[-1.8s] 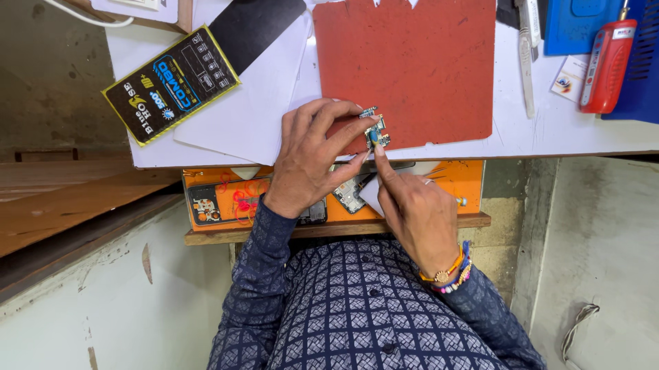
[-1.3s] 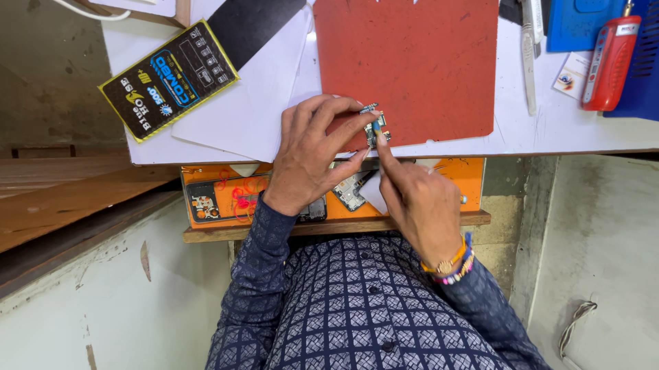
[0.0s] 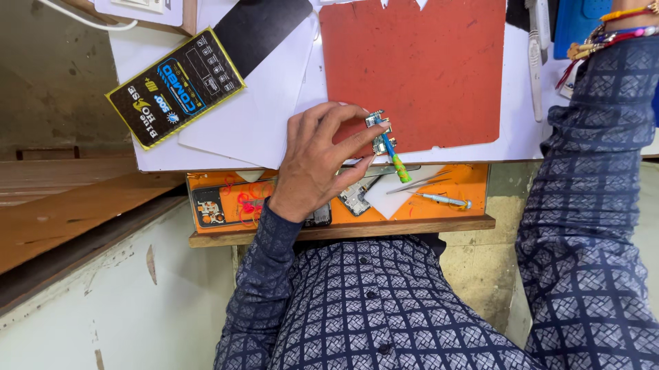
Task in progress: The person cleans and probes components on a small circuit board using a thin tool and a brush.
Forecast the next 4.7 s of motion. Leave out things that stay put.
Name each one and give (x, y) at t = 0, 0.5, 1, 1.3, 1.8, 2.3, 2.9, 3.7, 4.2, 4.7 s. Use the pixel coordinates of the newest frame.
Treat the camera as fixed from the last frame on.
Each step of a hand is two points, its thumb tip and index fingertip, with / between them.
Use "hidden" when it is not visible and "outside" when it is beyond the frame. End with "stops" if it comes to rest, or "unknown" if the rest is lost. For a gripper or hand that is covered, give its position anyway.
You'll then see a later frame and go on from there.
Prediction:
blue and green toothbrush: (394, 158) (395, 157) (393, 157) (392, 157) (394, 158) (399, 167) (383, 151) (388, 144) (386, 134) (417, 154)
left hand: (369, 162)/(382, 128) (371, 161)/(381, 126) (370, 162)/(380, 126) (368, 161)/(382, 124) (371, 162)/(381, 116) (370, 161)/(373, 110) (370, 165)/(375, 113) stops

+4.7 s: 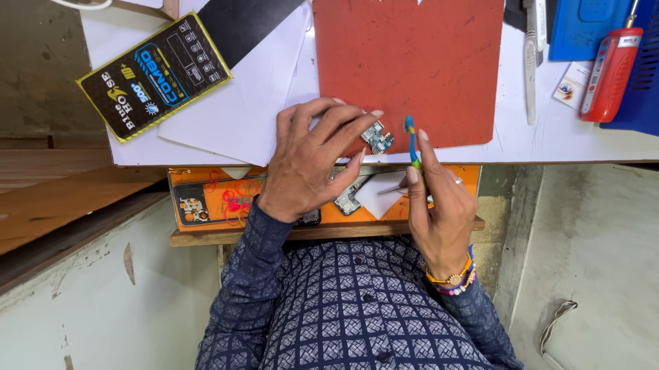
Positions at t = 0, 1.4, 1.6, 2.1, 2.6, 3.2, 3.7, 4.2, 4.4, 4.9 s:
small circuit board: (377, 138) (370, 131) (364, 135) (364, 135) (364, 135) (354, 138) (360, 139) stops
blue and green toothbrush: (414, 152) (366, 136) (367, 138) (362, 135) (367, 142) (374, 134) (385, 138) (385, 138) (399, 153) (409, 162)
left hand: (360, 157)/(374, 112) (356, 154)/(368, 98) (338, 194)/(357, 140) outside/(304, 308) outside/(308, 323) (268, 369)/(313, 318) (266, 366)/(313, 321) (272, 361)/(312, 317) (274, 362)/(313, 315) (266, 335)/(304, 277)
right hand: (413, 168)/(425, 129) (374, 180)/(366, 140) (377, 185)/(367, 143) (377, 180)/(366, 141) (383, 183)/(372, 144) (384, 177)/(376, 139) (394, 182)/(387, 144) (396, 180)/(389, 142) (399, 174)/(404, 136) (427, 176)/(417, 159)

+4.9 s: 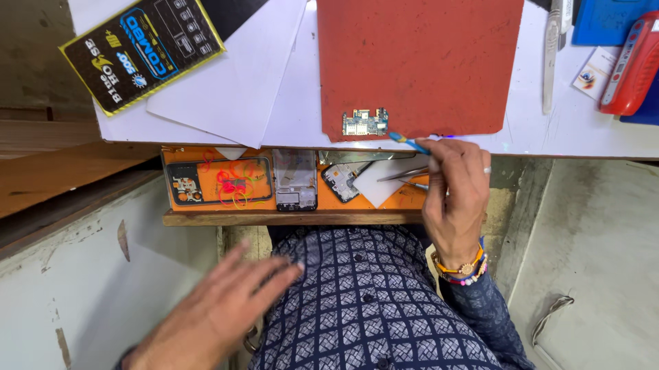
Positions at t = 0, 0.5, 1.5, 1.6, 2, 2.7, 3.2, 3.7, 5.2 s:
small circuit board: (364, 123) (364, 123) (374, 122) (375, 111) (379, 99) (375, 99) (375, 100) (373, 100) (379, 104)
blue and green toothbrush: (416, 146) (419, 128) (422, 123) (418, 122) (409, 103) (395, 102) (380, 104) (379, 103) (427, 106)
left hand: (258, 320)/(299, 263) (352, 143)/(361, 104) (366, 142)/(380, 86) (373, 133)/(381, 78) (356, 121)/(363, 75) (347, 120)/(364, 72) (347, 114)/(364, 73) (343, 115)/(364, 73) (364, 108)/(358, 96)
right hand: (435, 162)/(425, 143) (439, 138)/(429, 120) (441, 132)/(434, 118) (444, 131)/(433, 117) (449, 119)/(426, 101) (429, 116)/(404, 105) (421, 121)/(393, 106) (415, 121)/(386, 102) (393, 107)/(409, 89)

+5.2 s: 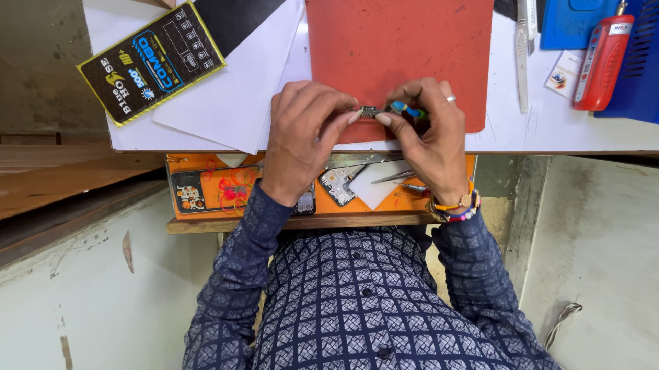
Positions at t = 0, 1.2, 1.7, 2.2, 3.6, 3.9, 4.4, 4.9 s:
small circuit board: (369, 111) (370, 77) (370, 103) (370, 106) stops
blue and green toothbrush: (412, 112) (384, 129) (420, 103) (445, 85) (375, 113) (359, 119) (365, 121) (376, 118)
left hand: (355, 115)/(350, 106) (372, 105)/(364, 63) (362, 101)/(370, 58) (367, 130)/(364, 77) (352, 129)/(367, 79) (343, 127)/(366, 81) (342, 123)/(366, 86) (337, 122)/(364, 88)
right hand: (382, 115)/(395, 98) (372, 114)/(380, 92) (402, 87)/(394, 79) (416, 88)/(430, 49) (414, 123)/(386, 110) (401, 131)/(373, 119) (403, 128)/(378, 119) (412, 125)/(381, 114)

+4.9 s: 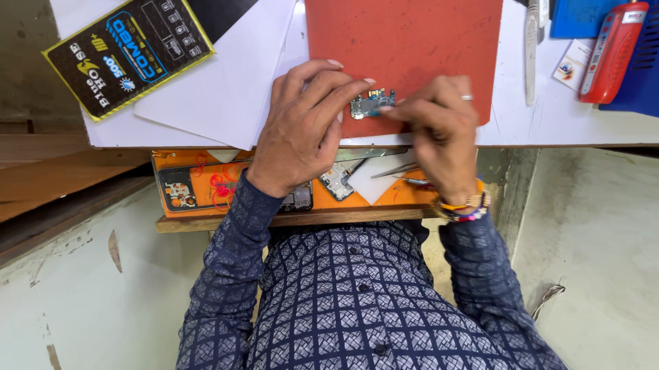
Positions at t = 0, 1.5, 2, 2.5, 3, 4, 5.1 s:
blue and green toothbrush: (378, 112) (362, 104) (364, 107) (361, 113) (363, 102) (361, 106) (364, 110)
right hand: (416, 121)/(384, 109) (403, 113)/(373, 103) (407, 117)/(374, 106) (400, 121)/(371, 109) (399, 114)/(373, 101) (400, 112)/(373, 102) (410, 121)/(375, 108)

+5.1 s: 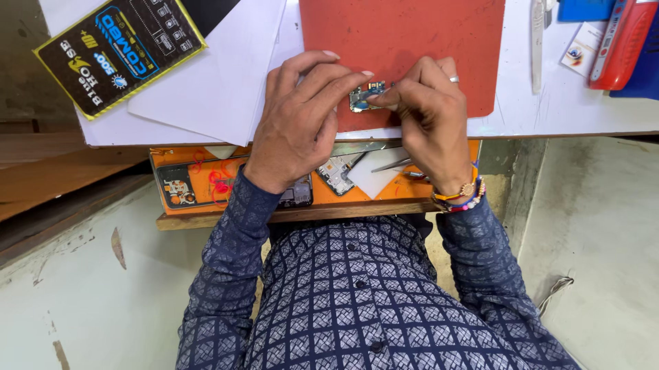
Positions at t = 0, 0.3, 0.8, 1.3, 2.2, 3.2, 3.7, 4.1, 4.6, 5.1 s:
blue and green toothbrush: (364, 104) (385, 106) (368, 108) (375, 106) (378, 107) (376, 100) (379, 95) (388, 104) (379, 95) (380, 85)
left hand: (328, 110)/(364, 71) (329, 111)/(367, 74) (330, 108)/(364, 81) (330, 108)/(364, 81) (340, 119)/(362, 57) (343, 116)/(363, 83) (345, 117)/(364, 80) (356, 123)/(368, 78) stops
right hand: (411, 114)/(375, 102) (427, 113)/(396, 101) (413, 114)/(386, 104) (417, 112)/(390, 105) (420, 116)/(392, 106) (419, 108)/(391, 99) (412, 106)/(390, 92) (391, 130)/(390, 98) (378, 137)/(385, 89) (378, 136)/(388, 86)

